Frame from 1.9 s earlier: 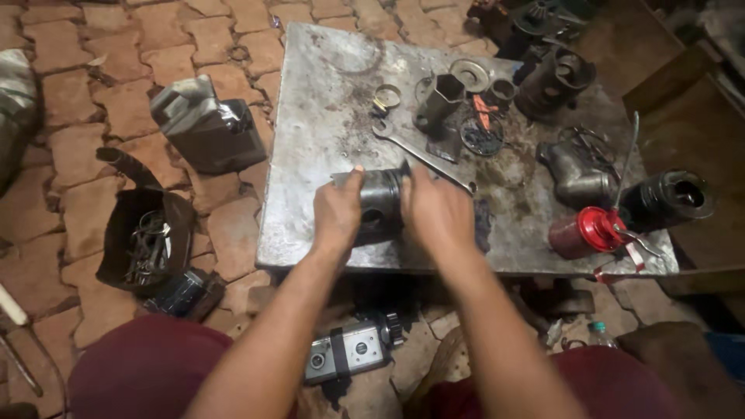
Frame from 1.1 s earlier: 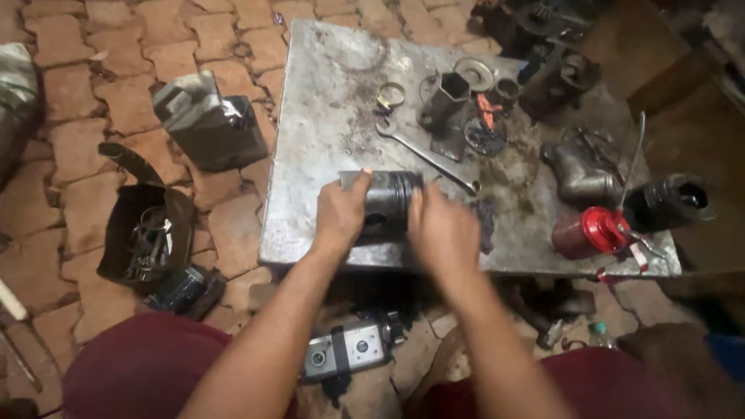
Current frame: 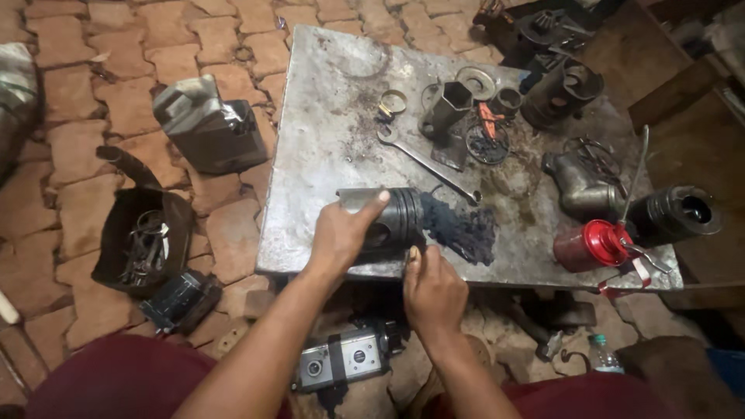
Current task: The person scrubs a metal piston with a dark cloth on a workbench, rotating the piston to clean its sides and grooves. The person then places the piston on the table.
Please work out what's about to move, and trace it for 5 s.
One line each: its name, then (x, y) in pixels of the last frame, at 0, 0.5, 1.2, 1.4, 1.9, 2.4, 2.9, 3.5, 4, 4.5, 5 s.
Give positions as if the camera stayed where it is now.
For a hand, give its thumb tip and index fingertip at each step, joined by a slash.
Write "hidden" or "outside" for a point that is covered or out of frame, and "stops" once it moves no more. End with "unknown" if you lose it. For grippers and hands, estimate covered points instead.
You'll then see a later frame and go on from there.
grooved metal piston: (382, 220) (376, 218) (377, 220) (380, 219) (379, 214) (383, 214) (381, 205) (383, 205) (389, 222) (386, 218) (381, 219)
folded dark emery cloth: (419, 244) (414, 241) (410, 180) (416, 186) (431, 203) (448, 222) (474, 238) (464, 228) (446, 241) (431, 237) (428, 214)
left hand: (385, 197)/(375, 217) (376, 182)/(365, 219) (382, 191)/(373, 215) (379, 187)/(374, 218) (378, 180)/(380, 200) (383, 202)/(369, 210) (380, 188)/(379, 203) (380, 186)/(376, 203) (383, 191)/(384, 217) (376, 191)/(386, 206) (371, 201)/(364, 214)
right hand: (412, 253)/(422, 258) (406, 244)/(417, 243) (410, 189)/(421, 195) (415, 210)/(425, 213) (407, 235)/(418, 242) (445, 223)/(438, 226) (481, 237)/(464, 235) (468, 221)/(458, 224) (438, 242)/(443, 248) (422, 233)/(432, 241) (422, 218)/(429, 225)

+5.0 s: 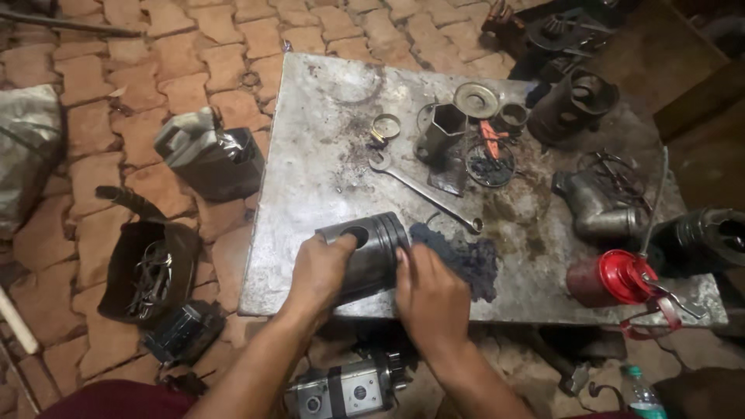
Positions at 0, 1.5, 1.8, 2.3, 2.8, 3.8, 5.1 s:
folded dark emery cloth: (409, 251) (399, 253) (388, 245) (388, 236) (393, 271) (370, 231) (383, 249)
left hand: (350, 236)/(346, 248) (359, 289)/(352, 248) (363, 296)/(355, 217) (365, 284)/(354, 215) (364, 309)/(354, 243) (356, 274)/(347, 231) (364, 293)/(344, 236)
right hand: (402, 256)/(410, 263) (390, 258)/(408, 251) (384, 263)/(399, 274) (387, 253)/(399, 254) (388, 282)/(400, 287) (364, 254)/(378, 255) (385, 273)/(384, 236)

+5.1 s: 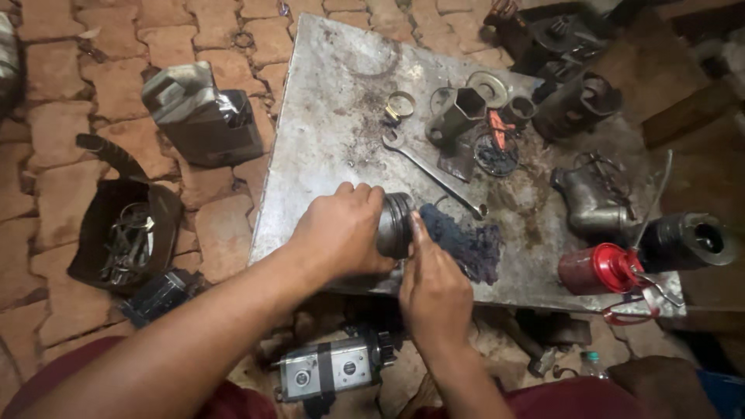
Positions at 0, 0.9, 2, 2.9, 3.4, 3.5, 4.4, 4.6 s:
folded dark emery cloth: (413, 221) (416, 233) (416, 214) (419, 226) (420, 226) (420, 217) (418, 229) (401, 186)
right hand: (413, 245)/(417, 208) (413, 257)/(415, 223) (414, 238)/(416, 206) (417, 255)/(419, 216) (417, 262)/(423, 223) (418, 241)/(419, 206) (418, 263)/(419, 228) (420, 202)/(408, 176)

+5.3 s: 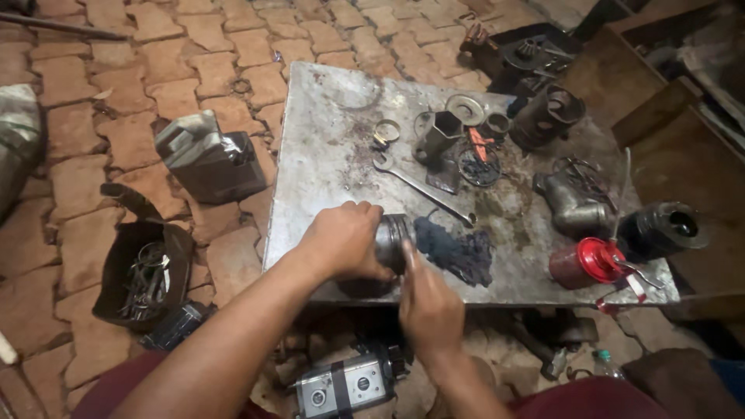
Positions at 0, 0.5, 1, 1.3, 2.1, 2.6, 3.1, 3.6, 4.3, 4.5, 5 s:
folded dark emery cloth: (404, 236) (405, 241) (406, 238) (394, 208) (466, 239) (448, 239) (432, 245) (430, 267) (421, 263) (434, 248) (408, 266)
left hand: (387, 279)/(368, 223) (386, 279)/(369, 225) (388, 280)/(368, 226) (387, 281)/(370, 224) (388, 281)/(376, 223) (391, 280)/(384, 214) (392, 278)/(381, 219) (392, 279)/(383, 215) (392, 282)/(384, 212) (394, 284)/(384, 212) (373, 260)/(382, 218)
right hand: (410, 262)/(407, 232) (410, 267)/(405, 235) (415, 275)/(409, 242) (406, 222)/(395, 201) (473, 234)/(462, 213) (453, 242)/(441, 223) (432, 256)/(426, 221) (434, 278)/(437, 255) (430, 271)/(435, 258) (437, 266)/(438, 238) (407, 274)/(410, 250)

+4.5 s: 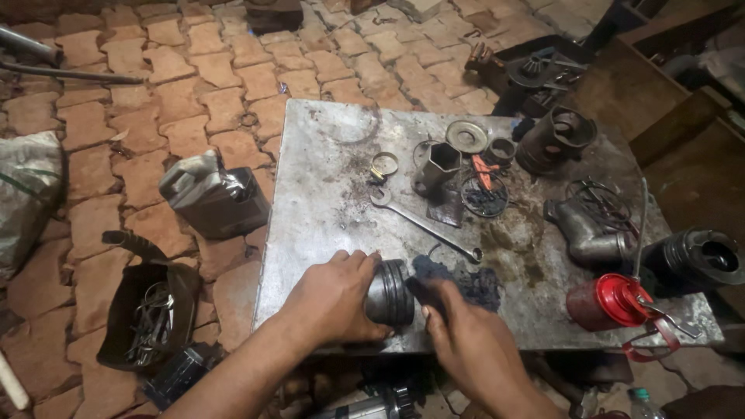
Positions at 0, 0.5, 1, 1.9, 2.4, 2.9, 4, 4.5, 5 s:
folded dark emery cloth: (424, 294) (409, 299) (418, 294) (408, 309) (403, 288) (404, 283) (412, 306) (401, 270) (394, 265)
left hand: (382, 334)/(371, 254) (364, 304)/(371, 258) (360, 295)/(369, 256) (375, 331)/(361, 264) (378, 323)/(358, 260) (379, 322)/(361, 262) (387, 327)/(367, 268) (379, 327)/(365, 266) (378, 327)/(364, 262)
right hand: (428, 316)/(429, 283) (408, 308)/(412, 282) (411, 296)/(414, 274) (399, 313)/(417, 323) (400, 302)/(418, 311) (397, 295)/(410, 304) (410, 305)/(425, 311) (399, 286)/(413, 294) (396, 279)/(408, 284)

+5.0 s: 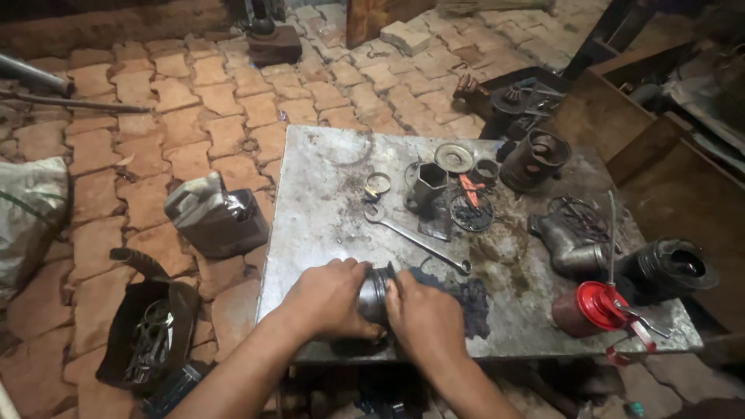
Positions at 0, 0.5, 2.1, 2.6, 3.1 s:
folded dark emery cloth: (390, 276) (394, 250) (371, 244) stops
right hand: (391, 288)/(403, 294) (386, 266)/(396, 272) (373, 251)/(382, 254) stops

